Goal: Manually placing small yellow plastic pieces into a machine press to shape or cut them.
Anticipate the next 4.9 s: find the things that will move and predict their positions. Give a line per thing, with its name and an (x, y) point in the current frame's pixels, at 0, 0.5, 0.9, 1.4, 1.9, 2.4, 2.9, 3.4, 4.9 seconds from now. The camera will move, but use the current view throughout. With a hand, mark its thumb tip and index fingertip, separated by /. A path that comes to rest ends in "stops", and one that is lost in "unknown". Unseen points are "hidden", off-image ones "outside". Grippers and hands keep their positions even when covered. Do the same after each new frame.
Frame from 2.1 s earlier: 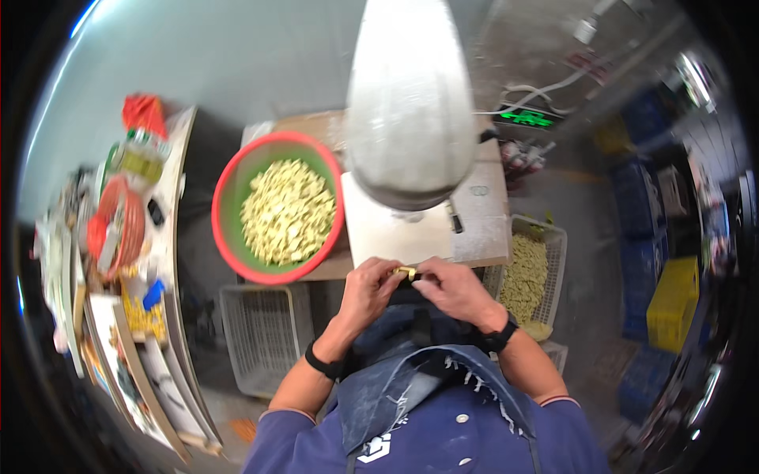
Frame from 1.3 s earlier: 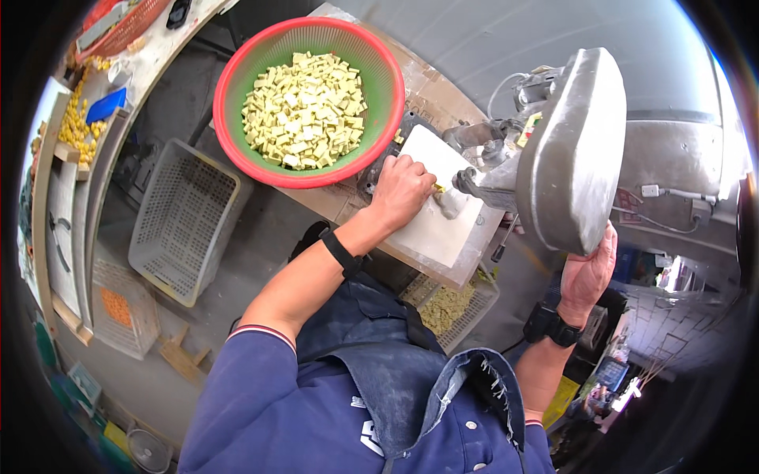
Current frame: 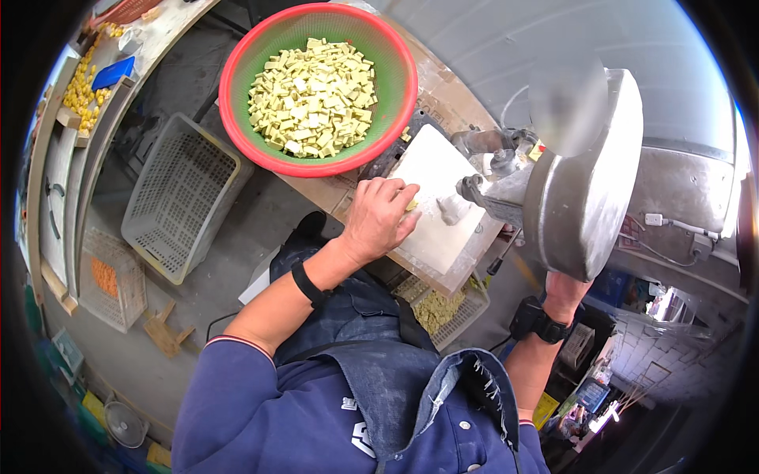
small yellow plastic piece: (410, 206) (416, 190) (420, 196) (441, 190) (449, 187) (451, 185) (451, 186) (451, 185) (398, 146)
left hand: (409, 217)/(419, 190) (409, 203)/(421, 186) (408, 202)/(416, 192) (430, 193)/(431, 189) (438, 187)/(439, 185) (439, 186)/(439, 185) (436, 185)/(439, 185) (435, 185)/(441, 183) (387, 155)/(389, 146)
right hand: (585, 251)/(588, 225) (585, 241)/(587, 218) (582, 240)/(586, 216) (584, 244)/(588, 220) (585, 245)/(590, 224) (586, 249)/(592, 226) (580, 250)/(583, 234) (570, 256)/(575, 244) (579, 247)/(582, 228)

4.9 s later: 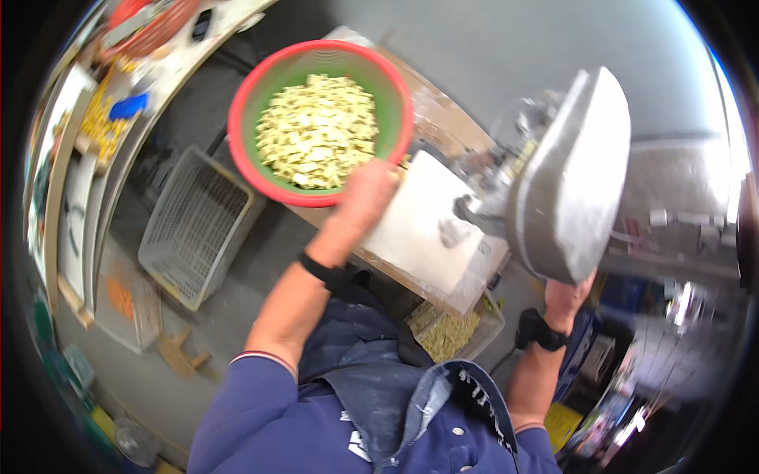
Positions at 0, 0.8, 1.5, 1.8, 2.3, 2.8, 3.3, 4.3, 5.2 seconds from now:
small yellow plastic piece: hidden (432, 250) (467, 296) (443, 297) (435, 274) (426, 250) (417, 227) (447, 209) (450, 207)
three-spoke press feed handle with black knobs: (508, 261) (537, 245) (537, 245) (537, 245) (537, 245) (537, 245) (537, 245) (502, 262) (484, 258)
left hand: (388, 182)/(390, 174) (325, 236)/(323, 226) (415, 303)/(422, 294) (444, 307)/(448, 295) (413, 254)/(412, 246) (410, 243)/(418, 232) (407, 231)/(414, 223) (433, 209)/(439, 204) (436, 206)/(436, 208)
right hand: (579, 254)/(582, 235) (428, 251)/(438, 255) (465, 299)/(470, 300) (432, 297)/(435, 294) (407, 270)/(406, 249) (479, 285)/(478, 278) (450, 240)/(464, 223) (597, 266)/(597, 245) (588, 253)/(591, 233)

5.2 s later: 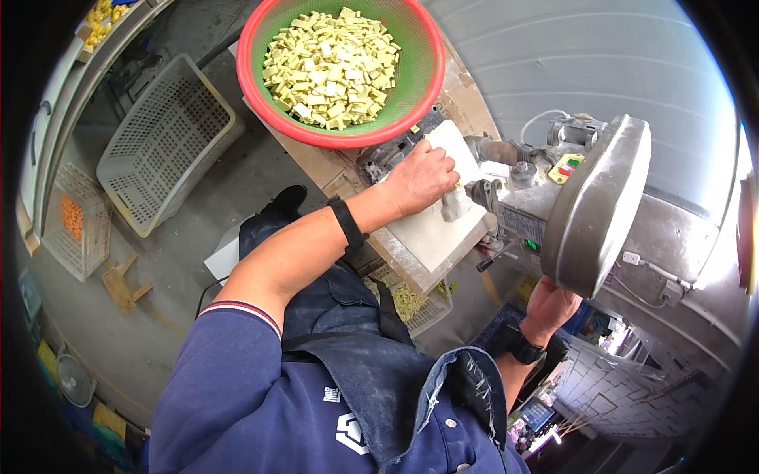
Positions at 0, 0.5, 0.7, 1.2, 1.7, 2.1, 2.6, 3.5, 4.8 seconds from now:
small yellow plastic piece: (458, 186) (457, 186) (457, 186) (457, 187) (458, 184) (434, 152) hidden hidden hidden
small yellow plastic piece: hidden hidden hidden hidden hidden hidden hidden (442, 267) (429, 205)
three-spoke press feed handle with black knobs: (503, 251) (500, 249) (505, 248) (513, 247) (517, 246) (510, 263) (569, 267) stops
right hand: (577, 272)/(583, 254) (577, 277)/(580, 259) (564, 286)/(565, 269) (528, 292)/(526, 277) (529, 290)/(530, 273) (564, 270)/(571, 255) (440, 244)/(439, 241) (443, 266)/(436, 266) (482, 298)/(474, 295)

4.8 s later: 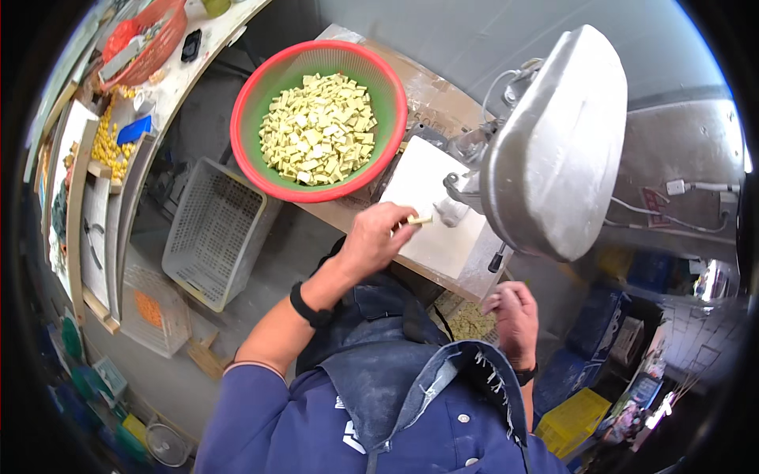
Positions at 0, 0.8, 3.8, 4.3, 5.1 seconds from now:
small yellow plastic piece: (419, 219) (447, 195) hidden (446, 194) (446, 194)
three-spoke press feed handle with black knobs: (499, 255) (519, 248) hidden hidden (519, 246)
left hand: (414, 227)/(413, 215) (432, 198)/(436, 195) unknown
right hand: (506, 291)/(498, 290) (609, 244)/(602, 216) unknown

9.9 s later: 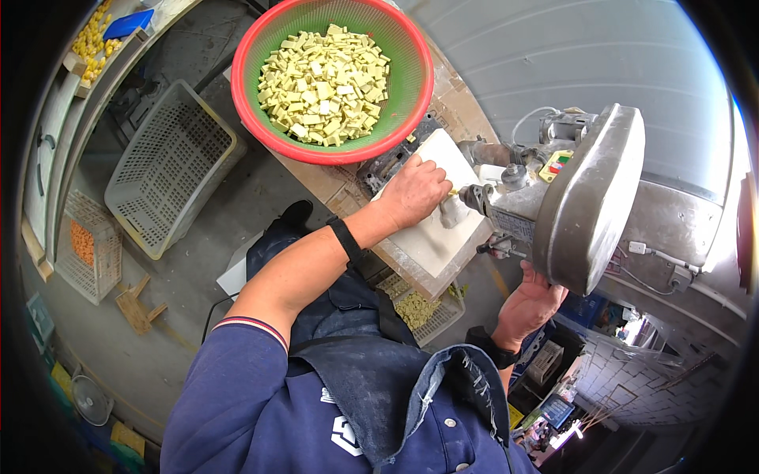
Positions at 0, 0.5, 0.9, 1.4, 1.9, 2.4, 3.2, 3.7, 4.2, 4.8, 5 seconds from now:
small yellow plastic piece: (453, 192) (453, 192) (452, 192) (451, 191) (451, 192) (452, 192) (447, 194) (455, 249) hidden hidden hidden
three-spoke press feed handle with black knobs: (503, 248) (506, 248) (507, 247) (506, 247) (502, 258) (502, 261) (499, 264) (507, 270) (502, 274) (488, 218) (488, 218)
left hand: (436, 192)/(442, 190) (437, 191)/(440, 191) (436, 193)/(440, 191) (436, 193)/(441, 191) (436, 193)/(440, 191) (439, 194)/(440, 191) (434, 199)/(437, 193) (454, 252)/(449, 243) (383, 145)/(375, 130) (322, 189)/(315, 194) (300, 193)/(295, 190)
right hand: (564, 281)/(567, 261) (554, 287)/(549, 268) (553, 288)/(549, 268) (563, 283)/(560, 261) (574, 278)/(574, 250) (575, 274)/(572, 245) (571, 270)/(572, 245) (573, 255)/(578, 239) (571, 252)/(575, 237) (430, 237)/(437, 234) (396, 231)/(416, 222)

